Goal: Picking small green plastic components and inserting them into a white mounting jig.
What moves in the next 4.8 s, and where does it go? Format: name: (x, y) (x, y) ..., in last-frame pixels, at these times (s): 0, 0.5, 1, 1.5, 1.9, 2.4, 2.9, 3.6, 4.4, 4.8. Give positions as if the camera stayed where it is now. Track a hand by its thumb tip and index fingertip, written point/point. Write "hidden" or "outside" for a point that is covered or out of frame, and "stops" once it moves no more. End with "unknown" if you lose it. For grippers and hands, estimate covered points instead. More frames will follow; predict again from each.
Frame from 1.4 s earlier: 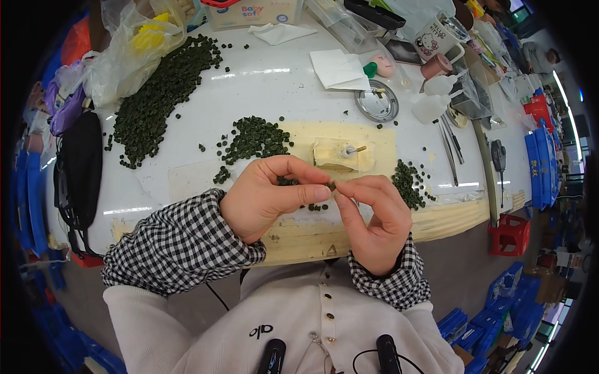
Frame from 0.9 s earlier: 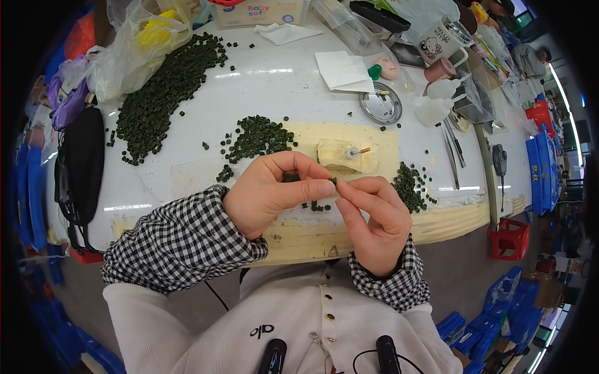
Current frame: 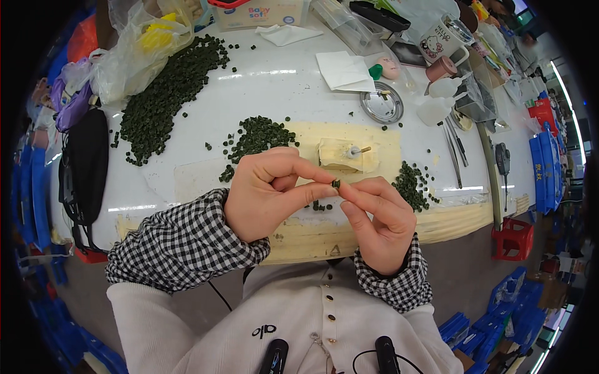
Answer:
small green plastic component: (336, 183) (334, 182) (333, 179) (336, 186) (336, 186) (335, 183) (327, 164) (329, 168) (335, 184) (326, 202)
thin needle applicator with wooden handle: (364, 151) (364, 151) (372, 151) (355, 183) (352, 184) (367, 148) (363, 150) stops
left hand: (324, 196)/(326, 181) (322, 195)/(325, 178) (321, 193)/(325, 175) (325, 201)/(329, 181) (326, 200)/(328, 181) (323, 197)/(326, 179) (317, 178)/(317, 165) (317, 180)/(321, 166) (323, 193)/(326, 180) (319, 207)/(320, 196)
right hand: (343, 207)/(342, 185) (365, 192)/(366, 173) (384, 152)/(390, 144) (365, 174)/(366, 170) (357, 177)/(361, 174) (376, 140)/(384, 140) (350, 188)/(341, 161) (345, 194)/(334, 169) (366, 194)/(361, 171) (392, 194)/(394, 186)

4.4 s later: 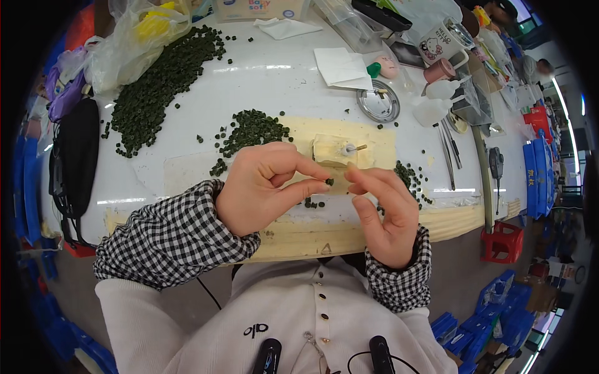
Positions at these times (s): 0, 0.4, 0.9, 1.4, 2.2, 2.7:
small green plastic component: (329, 181) (320, 199) hidden hidden hidden hidden
small green plastic component: hidden hidden hidden (363, 198) (363, 199) (348, 199)
left hand: (317, 190)/(320, 177) (312, 204)/(314, 194) (310, 190)/(328, 185) (312, 170)/(323, 202) (323, 178)/(333, 195) (319, 185)/(333, 188)
right hand: (361, 193)/(357, 169) (386, 193)/(388, 186) (386, 188)/(390, 181) (364, 204)/(360, 192) (362, 208)/(362, 191) (348, 209)/(348, 190)

